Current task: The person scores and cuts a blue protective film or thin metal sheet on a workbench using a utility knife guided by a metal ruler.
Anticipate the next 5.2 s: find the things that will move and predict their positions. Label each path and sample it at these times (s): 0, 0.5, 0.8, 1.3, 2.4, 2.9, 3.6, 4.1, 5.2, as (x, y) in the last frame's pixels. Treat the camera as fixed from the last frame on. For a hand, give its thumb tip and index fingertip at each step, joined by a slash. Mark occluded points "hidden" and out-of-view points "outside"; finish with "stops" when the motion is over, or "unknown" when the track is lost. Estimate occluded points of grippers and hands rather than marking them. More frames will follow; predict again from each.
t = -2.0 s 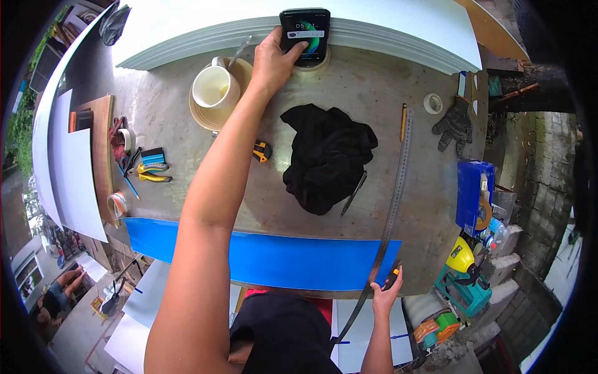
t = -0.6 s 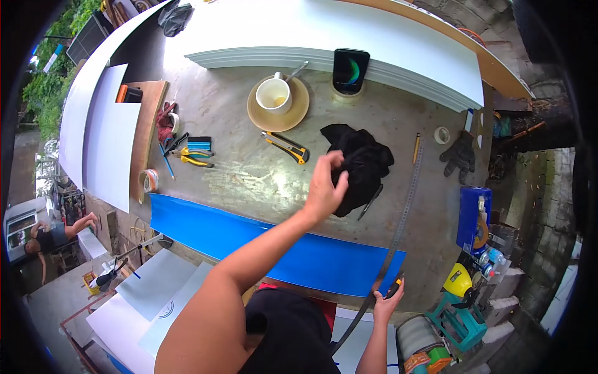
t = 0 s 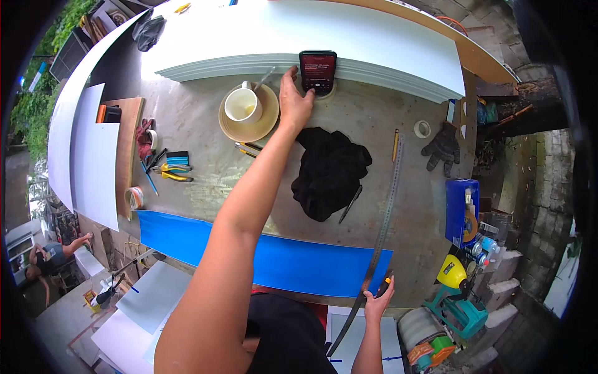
blue film sheet: (266, 261) (266, 261) (266, 261) (266, 261) (266, 261) (266, 261) (266, 261) (266, 261) (287, 263)
left hand: (313, 90)/(292, 66) (311, 88)/(301, 70) (311, 86)/(301, 71) (311, 87)/(301, 71) (312, 88)/(300, 72) (311, 87)/(301, 73) (311, 87)/(300, 72) (310, 109)/(294, 85) (203, 286)/(208, 263)

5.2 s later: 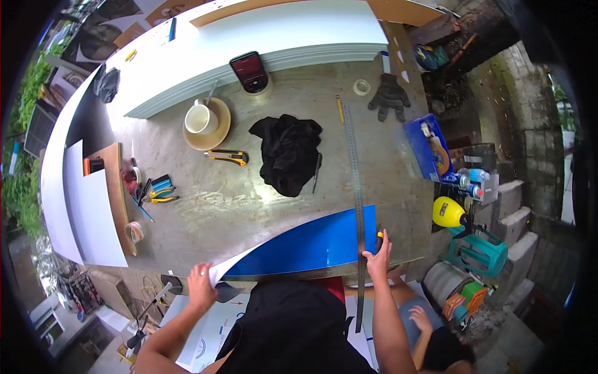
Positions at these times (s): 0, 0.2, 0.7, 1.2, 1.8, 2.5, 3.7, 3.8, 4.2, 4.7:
blue film sheet: (285, 251) (283, 244) (266, 250) stops
left hand: (211, 288)/(210, 265) (181, 259)/(182, 246) (223, 200)/(221, 181) (254, 157)/(242, 138) (254, 92)/(230, 78) (255, 86)/(240, 77) (251, 92)/(230, 81) (251, 93)/(230, 82) (255, 103)/(234, 92) (299, 201)/(300, 180)

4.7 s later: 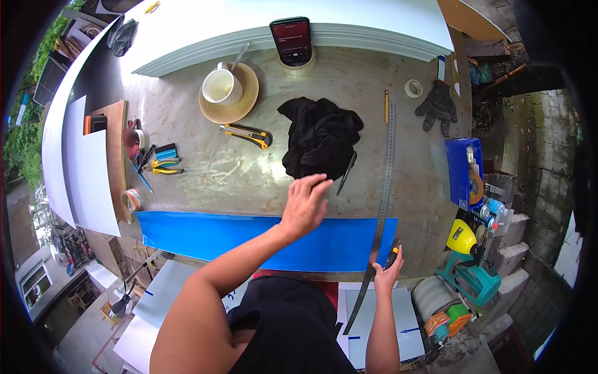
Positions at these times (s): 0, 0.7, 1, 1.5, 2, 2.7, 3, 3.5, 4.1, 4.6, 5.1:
yellow and black utility knife: (392, 255) (393, 256) (393, 256) (392, 256) (392, 256) (393, 257) (392, 257) (393, 257) (391, 255) (396, 268) (384, 284)
long metal ruler: (383, 212) (383, 213) (383, 213) (383, 212) (383, 213) (385, 213) (386, 212) (385, 212) (376, 233) (378, 241) (378, 240)
left hand: (323, 203)/(330, 181) (321, 213)/(330, 195) (322, 213)/(330, 196) (322, 213)/(330, 197) (323, 213)/(331, 196) (325, 213)/(331, 196) (325, 214)/(332, 196) (327, 216)/(331, 196) (348, 230)/(357, 217) (370, 249)/(383, 227) (369, 247)/(383, 227)
right hand: (374, 266)/(401, 245) (374, 266)/(400, 246) (374, 266)/(400, 246) (374, 266)/(400, 246) (374, 266)/(400, 246) (374, 267)/(399, 246) (374, 267)/(399, 245) (374, 266)/(399, 246) (375, 263)/(399, 247) (386, 270)/(398, 261) (377, 289)/(391, 277)

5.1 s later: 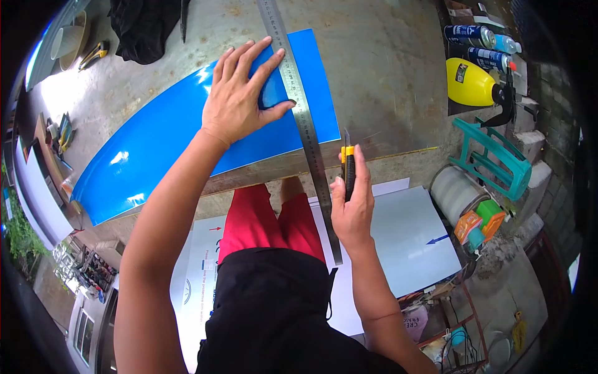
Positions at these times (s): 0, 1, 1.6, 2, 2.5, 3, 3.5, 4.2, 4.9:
yellow and black utility knife: (349, 166) (330, 169) stops
left hand: (286, 101)/(284, 50) (288, 100)/(287, 53) (286, 99)/(288, 53) (287, 100)/(286, 54) (288, 100)/(286, 53) (286, 99)/(287, 52) (292, 108)/(284, 52) (297, 114)/(283, 51) (298, 113)/(283, 51)
right hand: (339, 180)/(356, 148) (329, 183)/(335, 156) stops

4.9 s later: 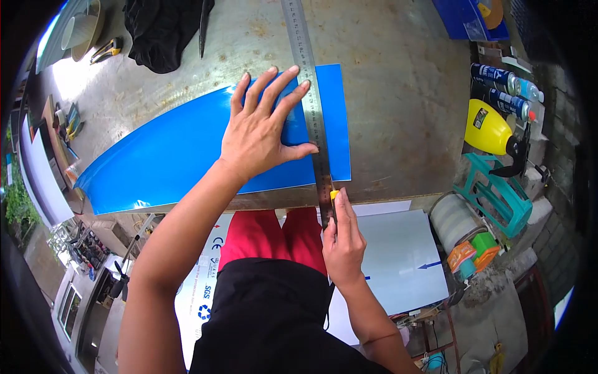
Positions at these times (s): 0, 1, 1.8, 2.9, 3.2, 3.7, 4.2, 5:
long metal ruler: (313, 112) (313, 109) (313, 108) (312, 107) (312, 107) (313, 108) (313, 107) (316, 126)

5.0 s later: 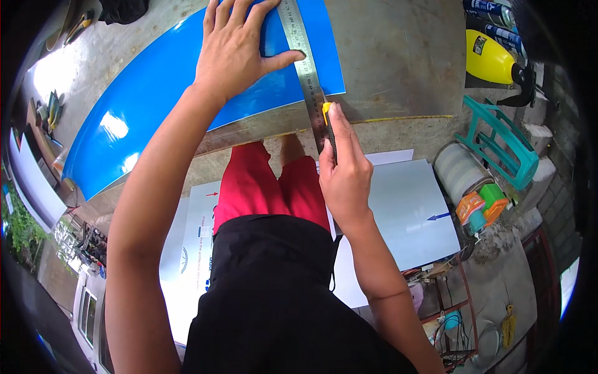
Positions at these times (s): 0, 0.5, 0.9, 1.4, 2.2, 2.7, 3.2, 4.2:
yellow and black utility knife: (329, 124) (329, 124) (329, 124) (328, 123) (331, 137) (318, 46) (302, 8) (300, 5)
long metal ruler: (296, 36) (296, 37) (296, 34) (297, 35) (295, 33) (293, 24) (292, 19) (292, 18)

